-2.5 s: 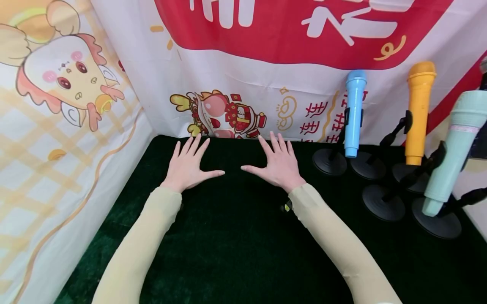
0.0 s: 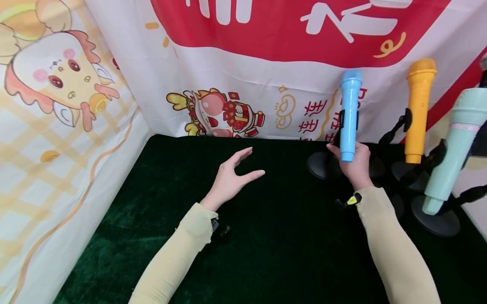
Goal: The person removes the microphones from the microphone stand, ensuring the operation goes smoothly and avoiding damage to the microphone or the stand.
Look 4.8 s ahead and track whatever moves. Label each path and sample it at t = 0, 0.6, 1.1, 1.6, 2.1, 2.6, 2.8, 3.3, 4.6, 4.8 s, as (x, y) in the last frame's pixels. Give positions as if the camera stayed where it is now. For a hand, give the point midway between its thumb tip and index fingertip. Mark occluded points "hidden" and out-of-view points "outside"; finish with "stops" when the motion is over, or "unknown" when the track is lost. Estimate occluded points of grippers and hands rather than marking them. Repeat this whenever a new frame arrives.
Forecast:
blue microphone: (349, 116) (320, 127) (291, 148) (290, 151) (291, 151) (291, 151) (291, 151) (291, 146) (290, 136) (290, 136)
black round-base microphone stand: (328, 155) (303, 168) (281, 183) stops
left hand: (253, 158) (254, 155) (261, 154) (269, 149) (284, 135) (285, 135) (286, 134) (286, 128) (284, 129) (285, 133)
right hand: (333, 149) (300, 156) (276, 175) (275, 172) stops

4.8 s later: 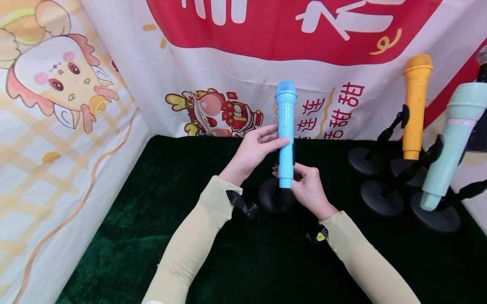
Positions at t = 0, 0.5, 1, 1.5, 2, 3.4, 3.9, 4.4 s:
blue microphone: (286, 134) (286, 135) (287, 132) (287, 126) (286, 113) (285, 115) (286, 112) (276, 81)
left hand: (281, 131) (282, 134) (284, 132) (283, 125) (283, 113) (283, 122) (281, 116) (272, 95)

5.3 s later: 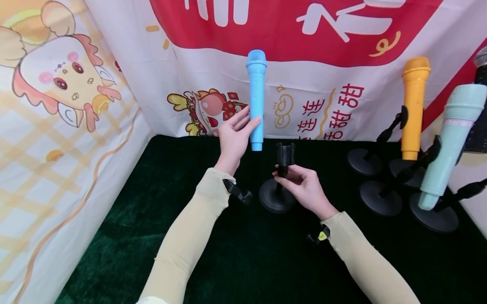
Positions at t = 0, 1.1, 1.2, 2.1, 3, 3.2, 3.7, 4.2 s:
blue microphone: (257, 101) (209, 130) (205, 135) (176, 158) (163, 167) stops
black round-base microphone stand: (280, 181) (280, 180) (280, 180) (280, 180) (280, 180) (279, 180) (281, 179) (310, 167)
left hand: (251, 111) (204, 138) (201, 141) (171, 163) (157, 170) (157, 171) (158, 170) (157, 166)
right hand: (273, 173) (273, 173) (273, 173) (272, 173) (272, 173) (272, 173) (275, 171) (303, 158)

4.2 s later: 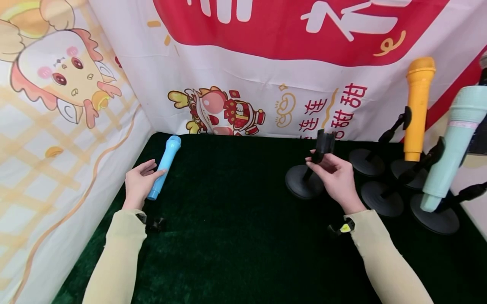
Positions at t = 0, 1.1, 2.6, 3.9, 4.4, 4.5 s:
black round-base microphone stand: (312, 167) (335, 145) (336, 139) stops
left hand: (157, 164) (215, 164) (241, 169) stops
right hand: (306, 158) (330, 131) (343, 148) (402, 185) (409, 172) (409, 170)

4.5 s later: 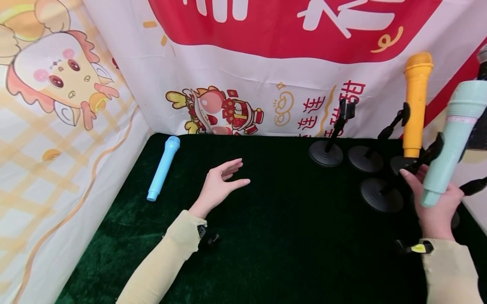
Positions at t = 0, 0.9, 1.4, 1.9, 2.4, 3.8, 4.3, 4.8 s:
mint green microphone: (451, 144) (455, 143) (422, 136) (370, 131) (327, 125) (305, 124) stops
black round-base microphone stand: (399, 177) (400, 176) (373, 171) (336, 167) (304, 161) (291, 163) stops
left hand: (242, 168) (242, 154) (243, 151) (245, 151) (249, 149) (276, 120) (296, 119) (303, 117)
right hand: (408, 167) (408, 166) (374, 160) (336, 157) (301, 148) (285, 149) stops

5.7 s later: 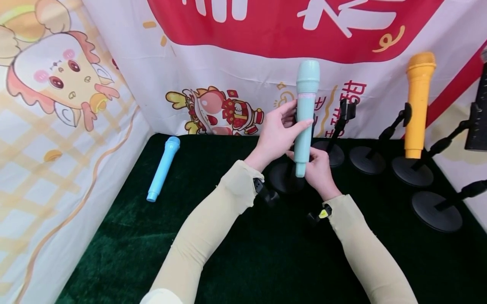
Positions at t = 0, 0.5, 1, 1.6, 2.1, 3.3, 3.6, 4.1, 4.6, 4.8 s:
mint green microphone: (305, 119) (304, 115) (305, 111) (306, 108) (306, 108) (305, 108) (305, 109) (305, 108) (305, 103) (305, 101)
left hand: (303, 110) (303, 106) (303, 102) (305, 99) (305, 99) (301, 112) (301, 114) (301, 112) (301, 107) (302, 105)

